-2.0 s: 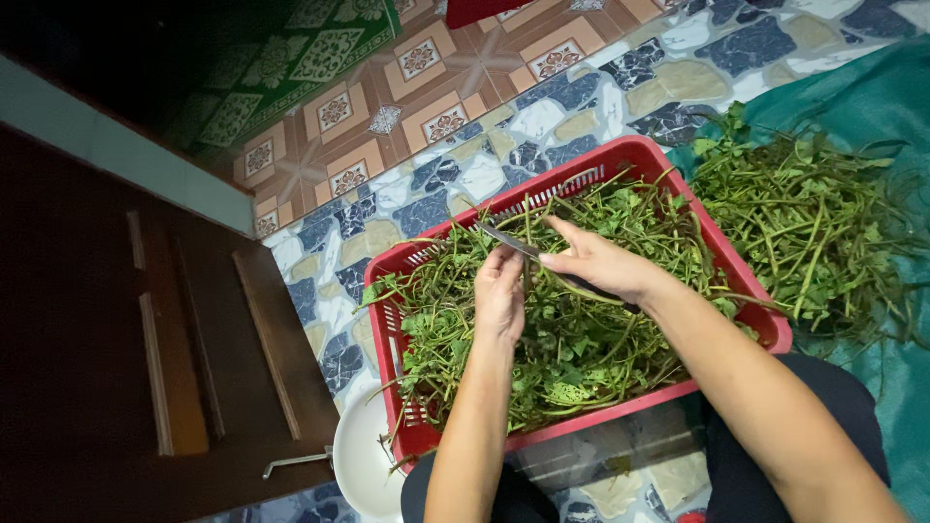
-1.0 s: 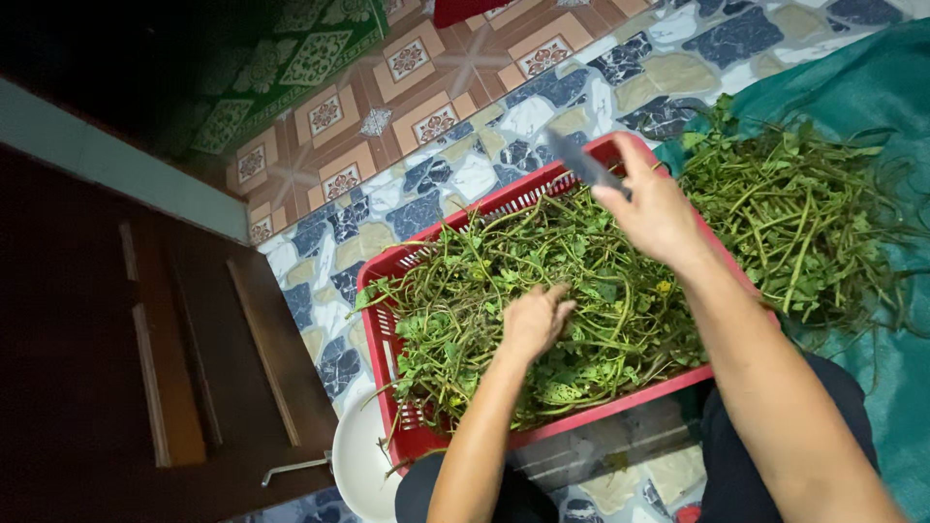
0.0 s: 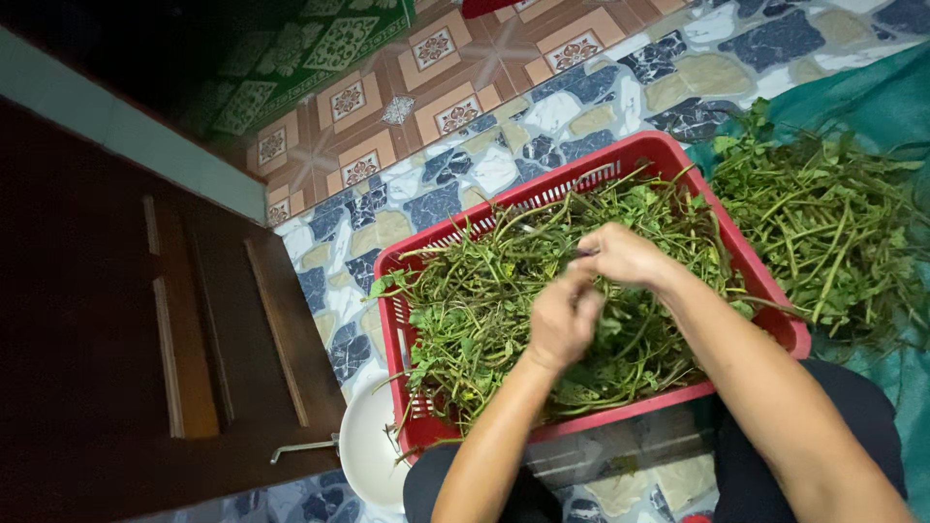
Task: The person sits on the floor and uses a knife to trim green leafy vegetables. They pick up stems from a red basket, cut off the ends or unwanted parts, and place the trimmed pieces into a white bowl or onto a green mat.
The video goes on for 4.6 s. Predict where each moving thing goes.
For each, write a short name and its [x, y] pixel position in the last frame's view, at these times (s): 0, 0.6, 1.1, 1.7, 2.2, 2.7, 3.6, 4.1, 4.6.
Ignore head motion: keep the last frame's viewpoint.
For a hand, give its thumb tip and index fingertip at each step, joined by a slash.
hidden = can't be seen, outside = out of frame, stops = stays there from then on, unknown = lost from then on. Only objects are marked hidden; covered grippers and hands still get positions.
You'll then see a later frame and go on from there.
knife with black handle: [584, 254] [690, 177] [617, 215] [670, 160] [605, 231] [633, 187] [585, 251] [584, 235] [639, 171]
leafy green stem: [581, 273] [605, 208] [572, 216] [600, 214] [588, 238] [594, 225] [555, 269] [555, 287] [582, 225]
left hand: [589, 290]/[585, 276] [557, 243]/[556, 231] [536, 247]/[543, 238] [566, 269]/[572, 272] [572, 265]/[578, 253] [561, 272]/[566, 271] [532, 242]/[565, 250] [557, 264]/[569, 251] [531, 247]/[548, 237]
right hand: [575, 269]/[581, 270] [662, 200]/[656, 188] [618, 209]/[602, 185] [660, 161]/[696, 159] [611, 229]/[588, 203] [619, 190]/[652, 177] [580, 248]/[569, 208] [585, 237]/[586, 215] [644, 176]/[641, 171]

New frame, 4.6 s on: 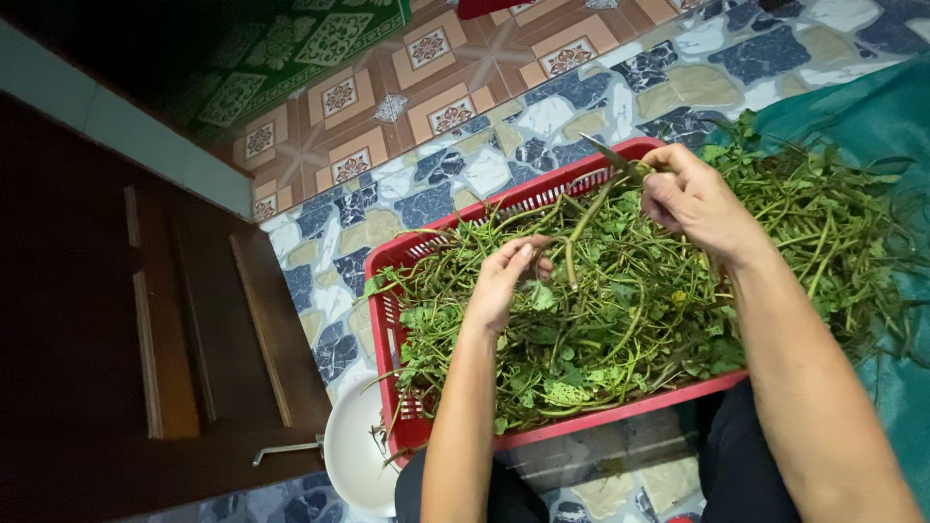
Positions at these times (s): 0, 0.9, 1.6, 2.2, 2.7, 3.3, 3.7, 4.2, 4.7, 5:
knife with black handle: [639, 174] [581, 233] [584, 203] [601, 224] [690, 162] [615, 210] [591, 229] [596, 232] [581, 257] [569, 288]
leafy green stem: [581, 227] [574, 274] [594, 253] [585, 223] hidden hidden hidden hidden hidden hidden
curved green stem: [639, 312] [639, 312] [639, 312] [639, 312] [631, 310] [606, 193] [604, 216] [590, 207] hidden hidden
long green stem: hidden hidden hidden hidden hidden hidden hidden hidden [544, 230] [536, 191]
left hand: [530, 247]/[546, 237] [559, 254]/[574, 263] [589, 274]/[593, 284] [588, 235]/[585, 225] [623, 283]/[623, 275] [563, 200]/[567, 202] [551, 253]/[568, 251] [490, 278]/[486, 251] [551, 261]/[559, 261] [515, 248]/[524, 245]
right hand: [644, 179]/[640, 174] [564, 236]/[593, 207] [581, 213]/[599, 204] [602, 227]/[580, 213] [684, 164]/[691, 145] [616, 214]/[618, 160] [593, 234]/[586, 223] [601, 240]/[595, 243] [582, 265]/[564, 227] [573, 299]/[543, 249]

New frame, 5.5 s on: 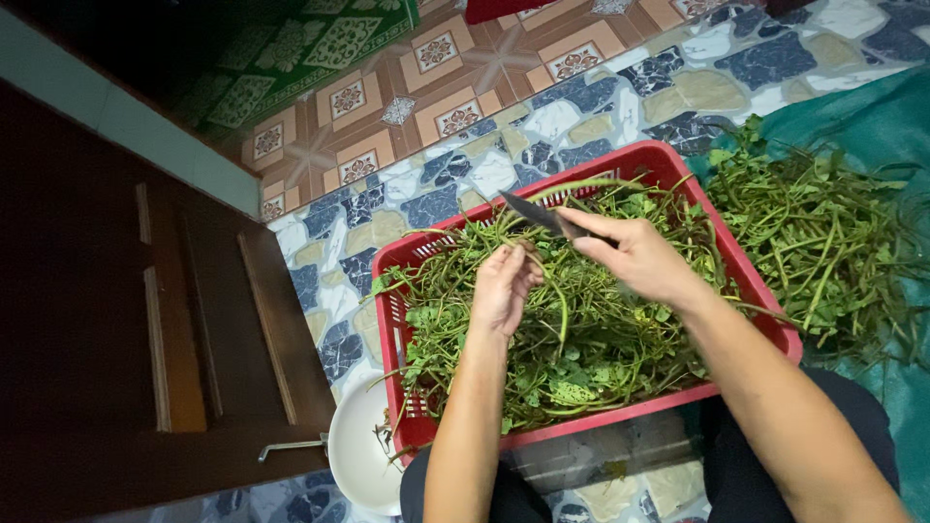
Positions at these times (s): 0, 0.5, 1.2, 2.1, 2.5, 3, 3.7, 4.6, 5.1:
knife with black handle: [573, 232] [578, 242] [567, 232] [563, 260] [686, 152] [619, 205] [671, 200] [593, 201] [575, 253]
long green stem: [541, 198] [584, 215] [516, 307] [564, 310] [579, 251] [614, 202] [567, 190] hidden hidden
thin green stem: hidden hidden hidden hidden hidden hidden hidden [585, 278] [528, 257]
left hand: [523, 247]/[532, 248] [544, 258]/[541, 242] [536, 260]/[548, 267] [544, 271]/[554, 262] [573, 273]/[575, 272] [604, 224]/[598, 210] [536, 210]/[542, 198] [557, 270]/[561, 268] [519, 249]/[524, 244]
right hand: [576, 247]/[561, 207] [584, 239]/[561, 238] [571, 248]/[555, 209] [565, 270]/[558, 239] [685, 167]/[745, 121] [629, 211]/[611, 186] [662, 189]/[639, 151] [597, 212]/[611, 205] [576, 258]/[576, 208]

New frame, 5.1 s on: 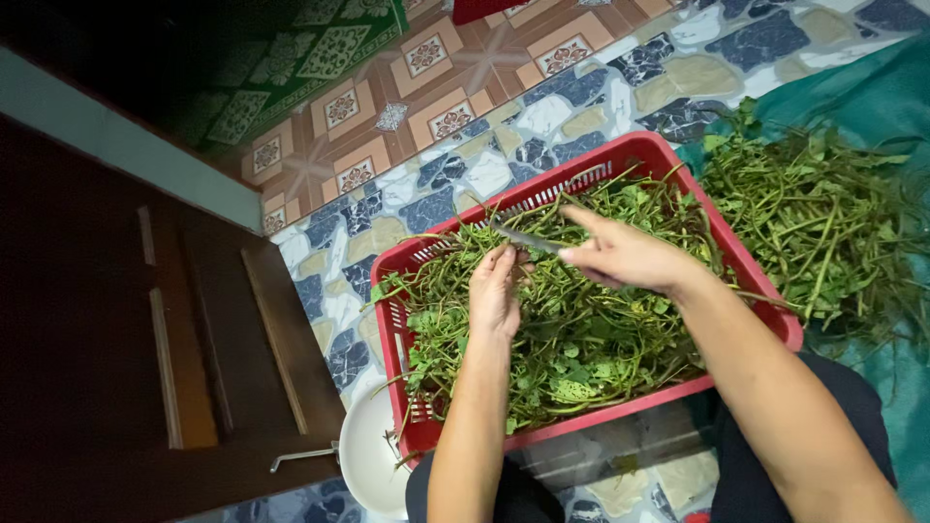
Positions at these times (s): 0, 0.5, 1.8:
knife with black handle: [564, 253] [577, 258] [620, 169]
left hand: [510, 251]/[516, 245] [493, 249]/[501, 243] [553, 267]/[557, 272]
right hand: [564, 257]/[564, 207] [569, 250]/[558, 256] [612, 173]/[623, 171]

